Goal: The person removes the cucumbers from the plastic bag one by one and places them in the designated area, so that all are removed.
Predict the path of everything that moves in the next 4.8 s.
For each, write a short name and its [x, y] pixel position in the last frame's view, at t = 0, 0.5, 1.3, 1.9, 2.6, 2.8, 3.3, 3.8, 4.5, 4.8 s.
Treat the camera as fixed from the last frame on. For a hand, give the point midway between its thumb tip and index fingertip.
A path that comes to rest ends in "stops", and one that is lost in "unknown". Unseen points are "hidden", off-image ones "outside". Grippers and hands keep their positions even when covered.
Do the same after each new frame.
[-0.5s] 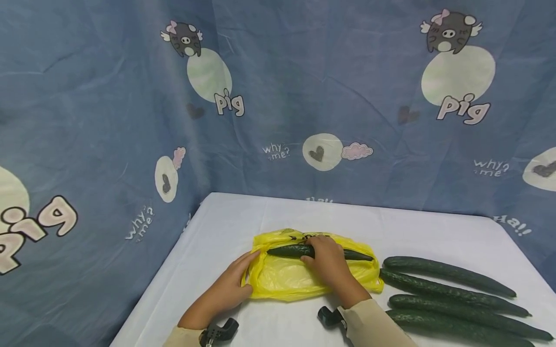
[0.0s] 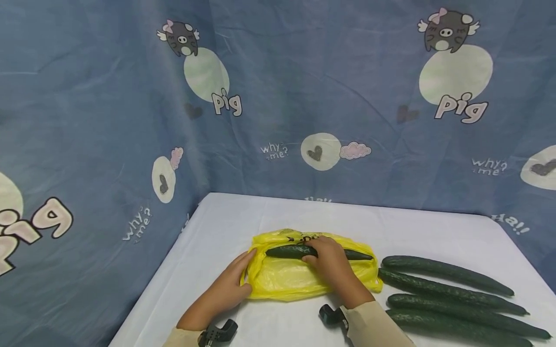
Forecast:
dark green cucumber: [318, 253] [320, 253] [306, 253] [309, 253] [349, 276] [361, 287] [391, 301] [410, 314] [438, 329] [447, 335]
right hand: [294, 251] [296, 252] [287, 253] [291, 254] [329, 276] [341, 287] [367, 301] [387, 313] [415, 329] [421, 335]

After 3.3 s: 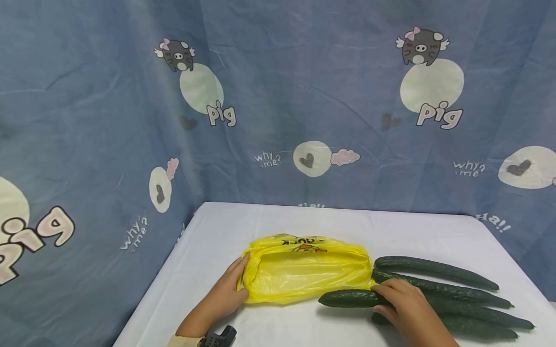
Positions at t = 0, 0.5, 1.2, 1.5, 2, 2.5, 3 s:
dark green cucumber: [383, 299] [402, 311] [428, 324] [437, 330] [443, 339] stops
right hand: [361, 300] [380, 311] [408, 325] [413, 331] [419, 341] [421, 344] [420, 339]

